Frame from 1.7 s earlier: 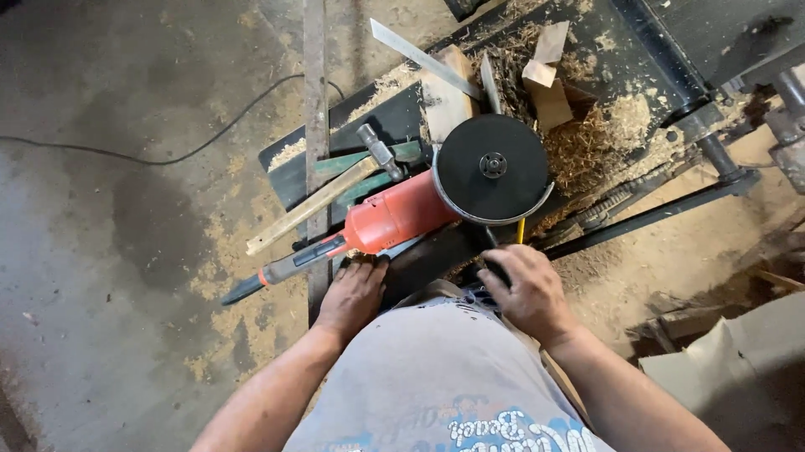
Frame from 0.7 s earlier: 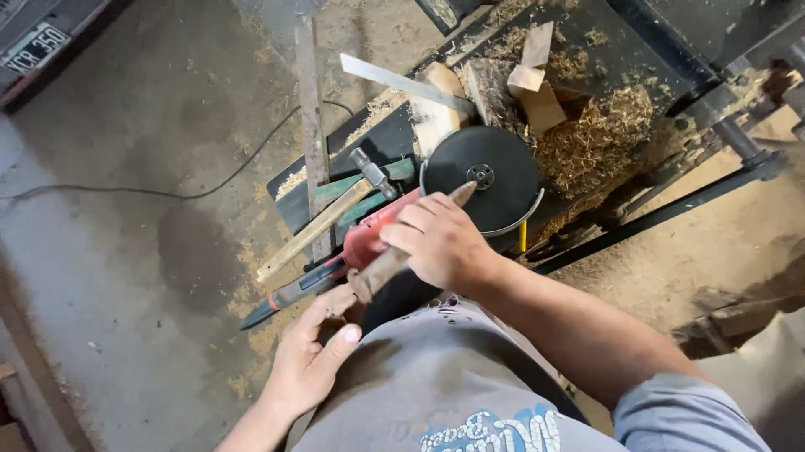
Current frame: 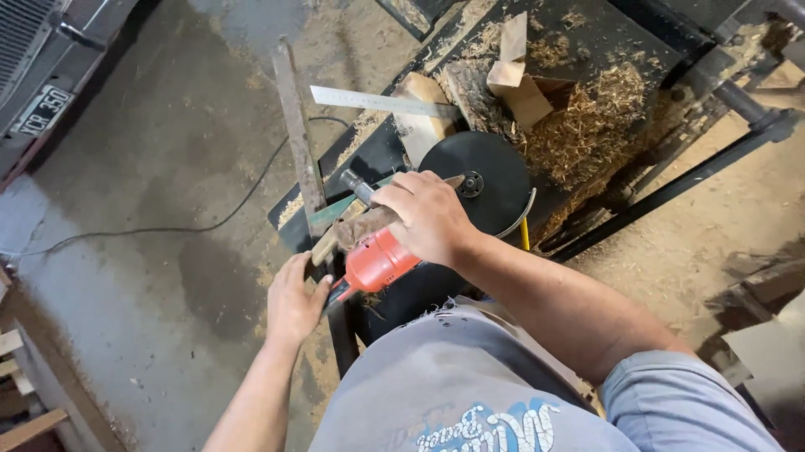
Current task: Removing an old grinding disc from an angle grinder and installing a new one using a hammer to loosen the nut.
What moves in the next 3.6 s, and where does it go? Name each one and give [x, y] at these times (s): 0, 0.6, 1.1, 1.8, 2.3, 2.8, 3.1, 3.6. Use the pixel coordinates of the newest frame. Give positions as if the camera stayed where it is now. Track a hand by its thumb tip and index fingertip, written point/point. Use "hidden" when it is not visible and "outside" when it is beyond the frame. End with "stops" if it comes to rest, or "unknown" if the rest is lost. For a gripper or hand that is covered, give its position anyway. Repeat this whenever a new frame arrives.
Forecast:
ball-peen hammer with wooden handle: [330, 239] [288, 253] [249, 341] [266, 350] [293, 367] [350, 371] [354, 363] [370, 370]
rusty steel chisel: [398, 212] [395, 210] [394, 212] [397, 237] [418, 242] [448, 241] [456, 252] [460, 248]
left hand: [328, 279]/[307, 251] [305, 302]/[300, 306] [318, 354]/[321, 371] [312, 370]/[311, 378] [336, 381]/[333, 392] [357, 396]/[347, 375] [367, 400]/[347, 379] [367, 401]/[353, 385]
right hand: [391, 216]/[381, 206] [391, 214]/[383, 206] [395, 216]/[389, 212] [384, 238]/[372, 240] [400, 236]/[395, 241] [416, 244]/[422, 247] [427, 254]/[426, 251] [422, 243]/[431, 247]

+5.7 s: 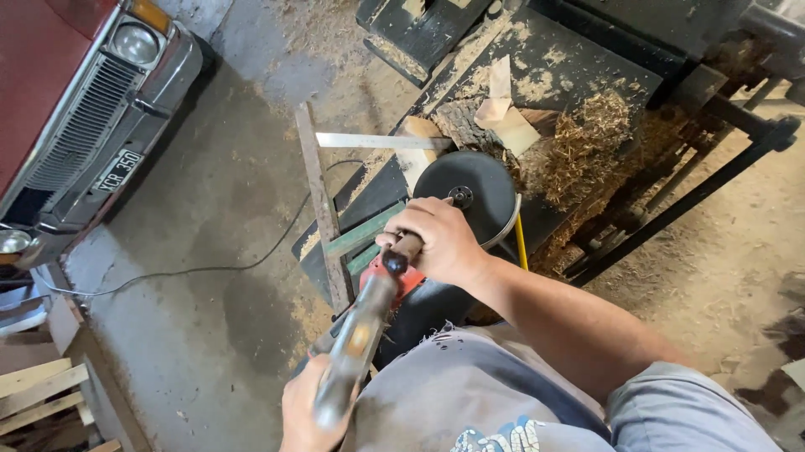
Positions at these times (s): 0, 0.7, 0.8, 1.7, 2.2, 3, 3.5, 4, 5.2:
red angle grinder with black disc: [410, 274] [410, 274] [410, 274] [410, 274] [410, 274] [410, 274] [410, 274] [410, 274] [409, 256]
ball-peen hammer with wooden handle: [345, 358] [347, 354] [310, 402] [307, 381] [359, 362] [310, 270] [334, 264] [342, 265] [333, 273]
rusty steel chisel: [415, 237] [420, 247] [415, 250] [433, 280] [549, 198] [517, 166] [487, 169] stops
left hand: [347, 438]/[336, 421] [361, 378]/[349, 366] [345, 389]/[322, 369] [303, 412]/[307, 426] [344, 399]/[346, 390] [302, 287]/[290, 284] [328, 286]/[318, 268] [336, 290]/[328, 272] [367, 322]/[357, 303]
right hand: [379, 244]/[393, 236] [396, 244]/[396, 246] [397, 245]/[395, 251] [430, 278]/[415, 287] [554, 157]/[557, 158] [538, 169]/[559, 133] [524, 177]/[536, 159] [481, 278]/[493, 262] [465, 287]/[472, 290]

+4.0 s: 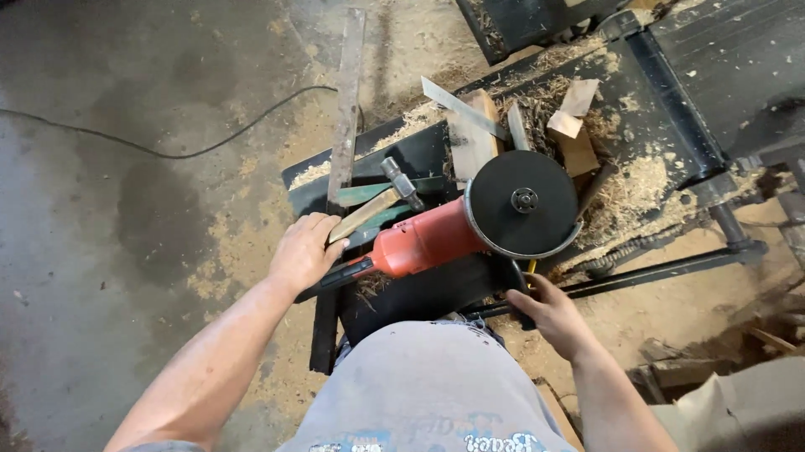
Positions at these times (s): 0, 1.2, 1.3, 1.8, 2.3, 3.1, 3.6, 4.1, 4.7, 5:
red angle grinder with black disc: [445, 232] [441, 242] [439, 246] [427, 283] [426, 272] [421, 277] [388, 304] [391, 284] [398, 280] [393, 286]
left hand: [343, 245]/[339, 222] [368, 291]/[359, 265] [366, 300]/[358, 272] [359, 331]/[349, 319] [348, 331]/[341, 315] [331, 322]/[328, 310] [346, 272]/[365, 278] [339, 320]/[353, 277] [349, 318]/[348, 258] [351, 316]/[350, 257]
right hand: [511, 290]/[518, 277] [499, 295]/[504, 300] [501, 302]/[506, 306] [505, 331]/[513, 343] [512, 312]/[506, 320] [488, 355]/[495, 323] [492, 365]/[499, 340] [485, 351]/[491, 325] [477, 286]/[478, 273] [464, 293]/[464, 279]

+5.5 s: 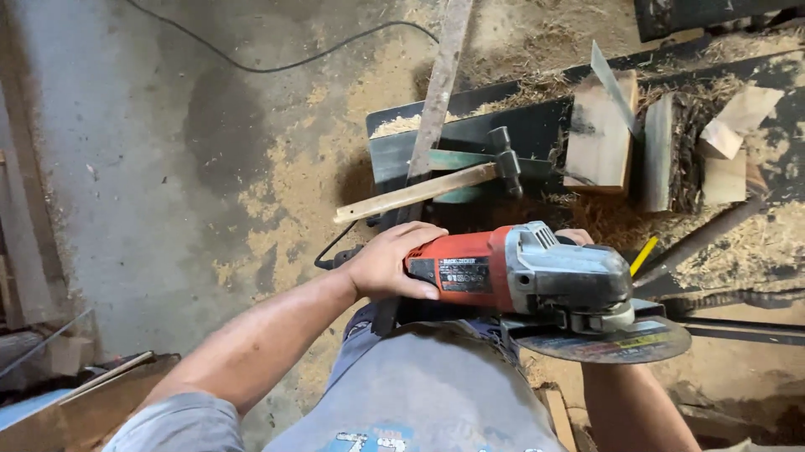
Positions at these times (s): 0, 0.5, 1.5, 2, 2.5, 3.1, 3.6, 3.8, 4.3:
red angle grinder with black disc: [496, 269] [497, 262] [543, 282] [562, 288] [607, 309] [615, 317] [616, 311] [620, 307] [624, 301]
left hand: [436, 301]/[445, 233] [529, 330]/[540, 228] [603, 328]/[634, 263] [611, 328]/[643, 273] [608, 337]/[646, 285] [616, 347]/[649, 292] [613, 342]/[647, 290] [614, 342]/[649, 289] [614, 328]/[650, 278]
right hand: [505, 286]/[506, 270] [529, 286]/[533, 268] [542, 264]/[553, 243] [568, 285]/[587, 256] [626, 397]/[702, 378] [617, 389]/[630, 373] [608, 381]/[623, 375] [616, 381]/[635, 377] [631, 375]/[629, 369]

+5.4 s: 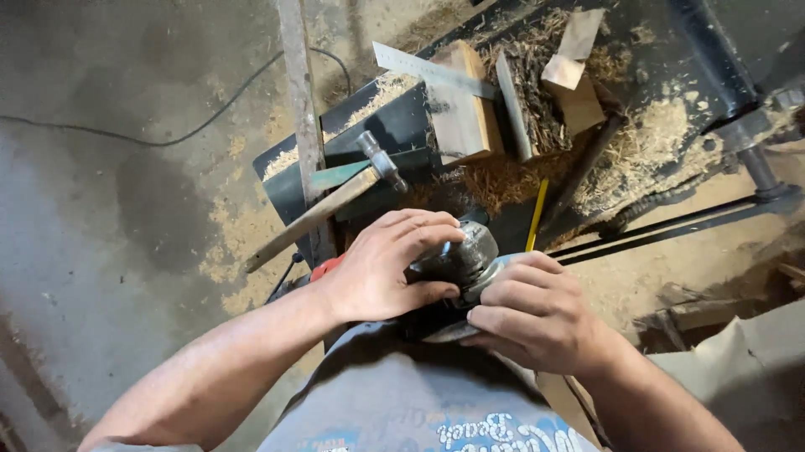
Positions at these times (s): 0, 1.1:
right hand: [465, 340]/[476, 323] [487, 269]/[469, 234]

